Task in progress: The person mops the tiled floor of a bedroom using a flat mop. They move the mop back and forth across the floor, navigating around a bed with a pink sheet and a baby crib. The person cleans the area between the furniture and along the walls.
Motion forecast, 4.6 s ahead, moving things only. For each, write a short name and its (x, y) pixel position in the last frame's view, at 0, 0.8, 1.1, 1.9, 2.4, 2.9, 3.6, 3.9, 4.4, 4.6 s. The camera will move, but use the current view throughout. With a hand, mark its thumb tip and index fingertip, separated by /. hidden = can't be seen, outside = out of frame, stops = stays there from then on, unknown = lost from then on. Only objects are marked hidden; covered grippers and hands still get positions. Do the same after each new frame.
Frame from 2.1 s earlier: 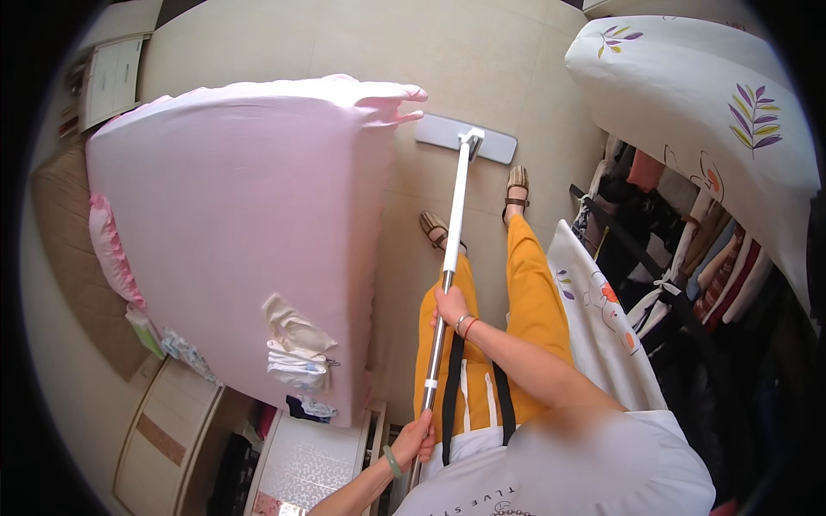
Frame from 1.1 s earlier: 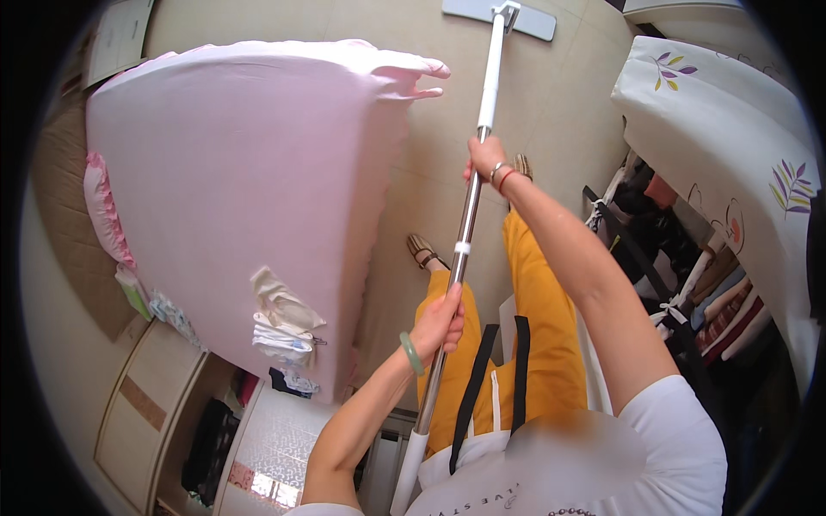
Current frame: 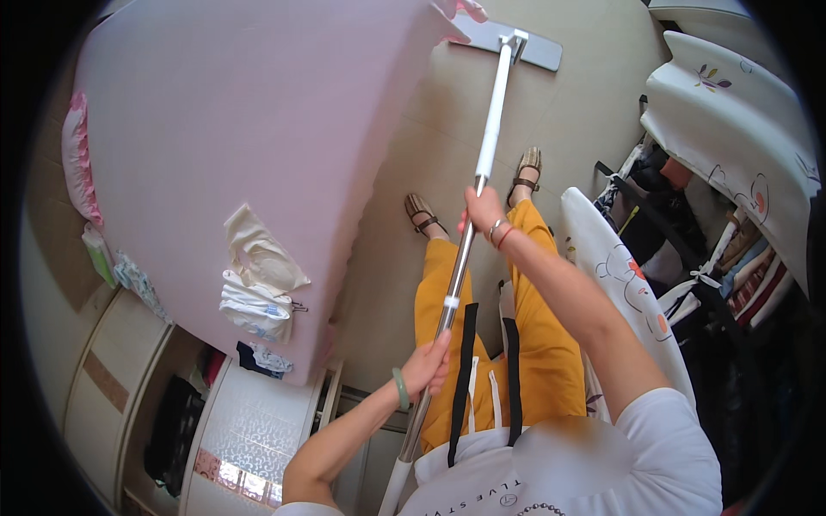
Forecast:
flat mop with white and steel handle: (481, 181) (427, 274) (422, 292) (580, 116) (443, 275) (517, 181) (599, 153) (601, 204) (514, 220) (461, 254)
left hand: (447, 332)/(445, 360) (393, 412)/(398, 435) (389, 425)/(392, 448) (540, 248)/(529, 284) (390, 414)/(388, 436) (461, 331)/(453, 363) (548, 277)/(530, 311) (544, 315)/(525, 340) (432, 337)/(419, 360) (381, 374)/(373, 391)
right hand: (470, 190)/(469, 203) (414, 290)/(414, 300) (407, 309)/(409, 318) (558, 123)/(552, 130) (423, 287)/(421, 300) (498, 191)/(493, 205) (573, 155)/(567, 164) (579, 203)/(570, 214) (494, 219)/(486, 229) (444, 255)/(436, 268)

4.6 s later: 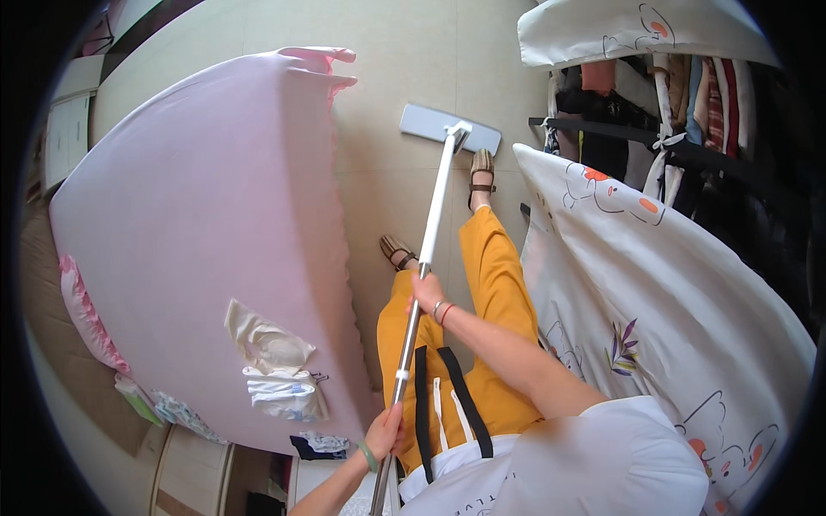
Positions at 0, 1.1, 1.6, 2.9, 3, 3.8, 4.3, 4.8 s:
flat mop with white and steel handle: (425, 263) (466, 240) (397, 317) (419, 350) (419, 352) (396, 343) (412, 388) (398, 328)
left hand: (399, 404)/(400, 425) (440, 379)/(435, 404) (363, 451)/(365, 466) (440, 467)/(448, 480) (442, 468)/(448, 480) (416, 441)/(425, 453) (431, 479)/(440, 491) (408, 389)/(422, 401)
right hand: (415, 273)/(414, 288) (451, 249)/(449, 264) (383, 324)/(379, 343) (415, 359)/(419, 368) (416, 362)/(419, 371) (400, 341)/(403, 346) (413, 393)/(418, 398) (383, 273)/(388, 274)

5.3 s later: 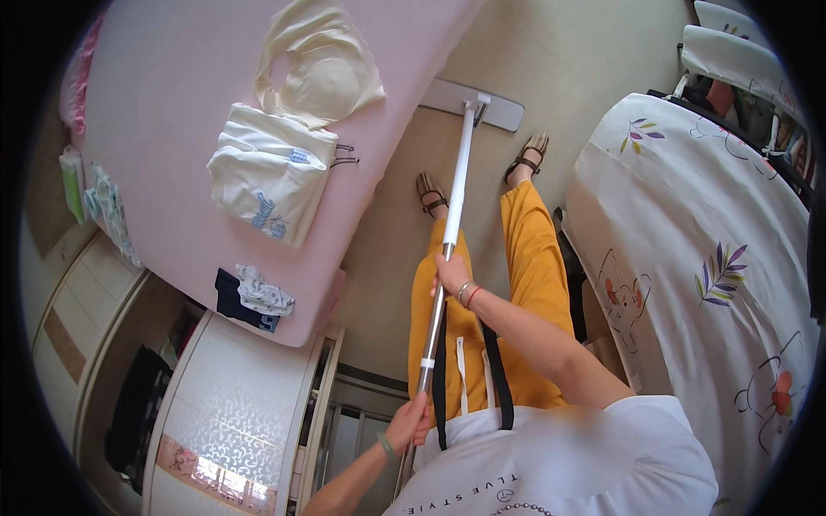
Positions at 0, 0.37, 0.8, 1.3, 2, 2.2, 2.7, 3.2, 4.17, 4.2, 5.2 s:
flat mop with white and steel handle: (449, 244) (452, 236) (489, 162) (438, 262) (520, 163) (527, 159) (451, 271) (537, 172) (460, 270) (453, 274) (504, 253)
left hand: (422, 393)/(425, 415) (428, 383)/(431, 406) (484, 241)/(490, 270) (418, 404)/(424, 426) (515, 233)/(512, 267) (520, 232)/(519, 265) (415, 411)/(417, 434) (493, 313)/(486, 345) (404, 388)/(397, 407) (395, 395)/(389, 414) (434, 361)/(422, 378)
right hand: (439, 255)/(438, 269) (441, 246)/(442, 256) (483, 100)/(484, 107) (430, 272)/(429, 284) (516, 104)/(515, 111) (523, 101)/(521, 108) (434, 283)/(433, 293) (515, 178)/(512, 187) (445, 268)/(441, 277) (436, 278)/(432, 287) (487, 246)/(479, 254)

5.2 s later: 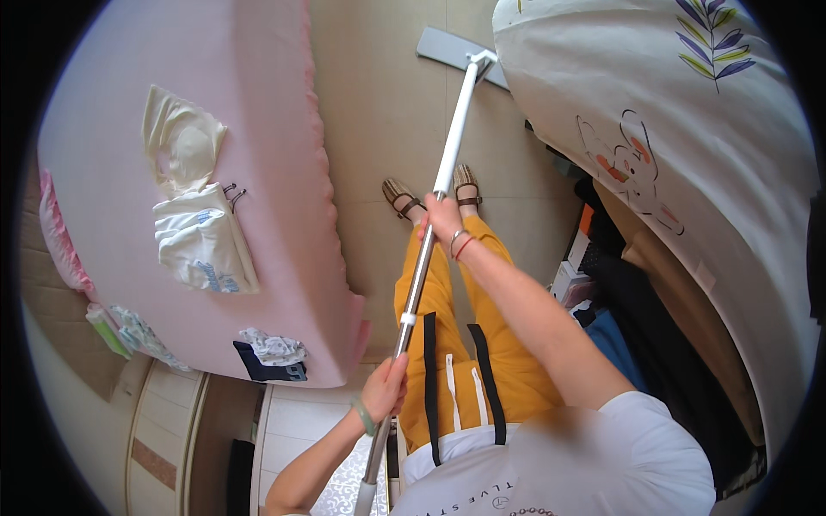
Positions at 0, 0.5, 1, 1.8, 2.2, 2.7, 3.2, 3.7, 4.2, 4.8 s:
flat mop with white and steel handle: (440, 192) (386, 279) (422, 214) (428, 362) (411, 316) (399, 298) (420, 355) (392, 300) (395, 322) (420, 359)
left hand: (405, 354)/(403, 379) (383, 431)/(385, 448) (432, 305)/(443, 326) (450, 453)/(458, 465) (442, 421)/(452, 434) (422, 371)/(435, 383) (453, 448)/(462, 458) (419, 370)/(434, 383) (442, 414)/(454, 425) (437, 445)/(445, 457)
right hand: (431, 196)/(427, 210) (375, 284)/(376, 300) (407, 145)/(411, 152) (427, 364)/(433, 369) (412, 314)/(418, 320) (382, 249)/(389, 256) (420, 357)/(428, 364) (371, 251)/(379, 259) (399, 317)/(406, 323) (422, 355)/(427, 363)

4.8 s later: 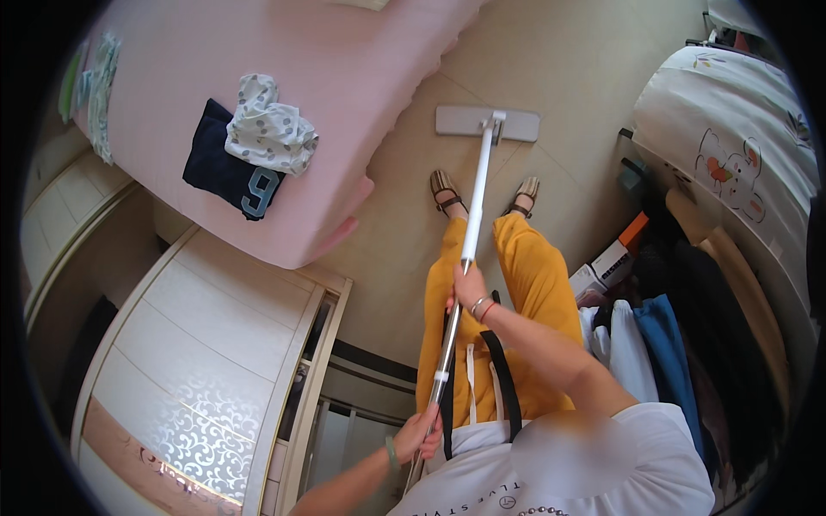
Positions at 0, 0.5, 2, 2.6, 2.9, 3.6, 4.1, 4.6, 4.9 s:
flat mop with white and steel handle: (467, 259) (537, 179) (535, 218) (451, 281) (534, 224) (512, 238) (437, 291) (568, 274) (554, 300)
left hand: (434, 404)/(437, 428) (525, 254)/(522, 285) (504, 300)/(496, 326) (402, 408)/(399, 429) (508, 311)/(497, 338) (438, 356)/(426, 374) (374, 408)/(365, 424) (512, 360)/(495, 378) (500, 370)/(481, 383)
right hand: (456, 263)/(456, 278) (537, 119)/(533, 129) (541, 167)/(532, 178) (436, 278)/(433, 290) (536, 176)/(531, 186) (496, 229)/(487, 241) (425, 282)/(417, 296) (556, 262)/(545, 272) (542, 286)/(533, 293)

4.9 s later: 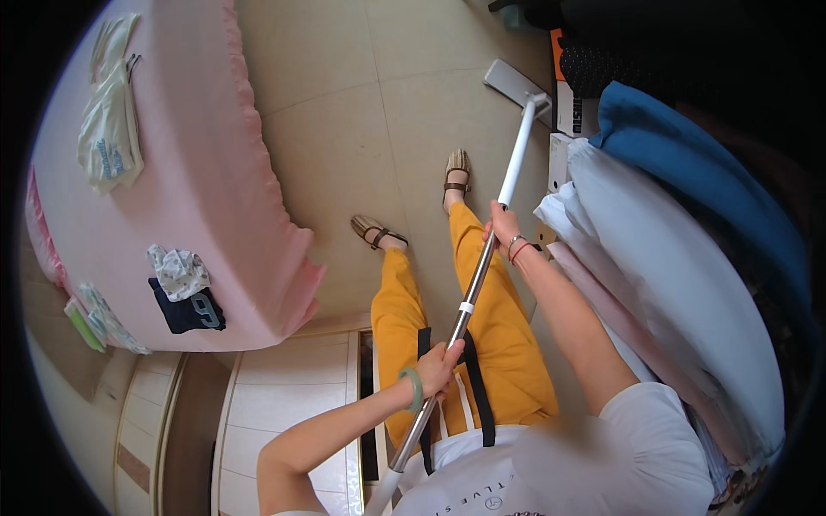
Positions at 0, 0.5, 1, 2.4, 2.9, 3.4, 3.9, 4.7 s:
flat mop with white and steel handle: (501, 209) (397, 258) (368, 283) (328, 245) (380, 322) (418, 362) (364, 294) (426, 370)
left hand: (463, 339)/(452, 363) (322, 386)/(315, 399) (344, 431)/(344, 441) (353, 334)/(371, 347) (427, 421)/(438, 430) (454, 451)/(463, 460) (393, 360)/(411, 369) (464, 454)/(475, 464)
right hand: (493, 200)/(492, 215) (396, 244)/(387, 258) (368, 273)/(367, 294) (312, 183)/(320, 192) (387, 313)/(394, 320) (420, 361)/(428, 364) (336, 237)/(343, 239) (429, 368)/(437, 371)

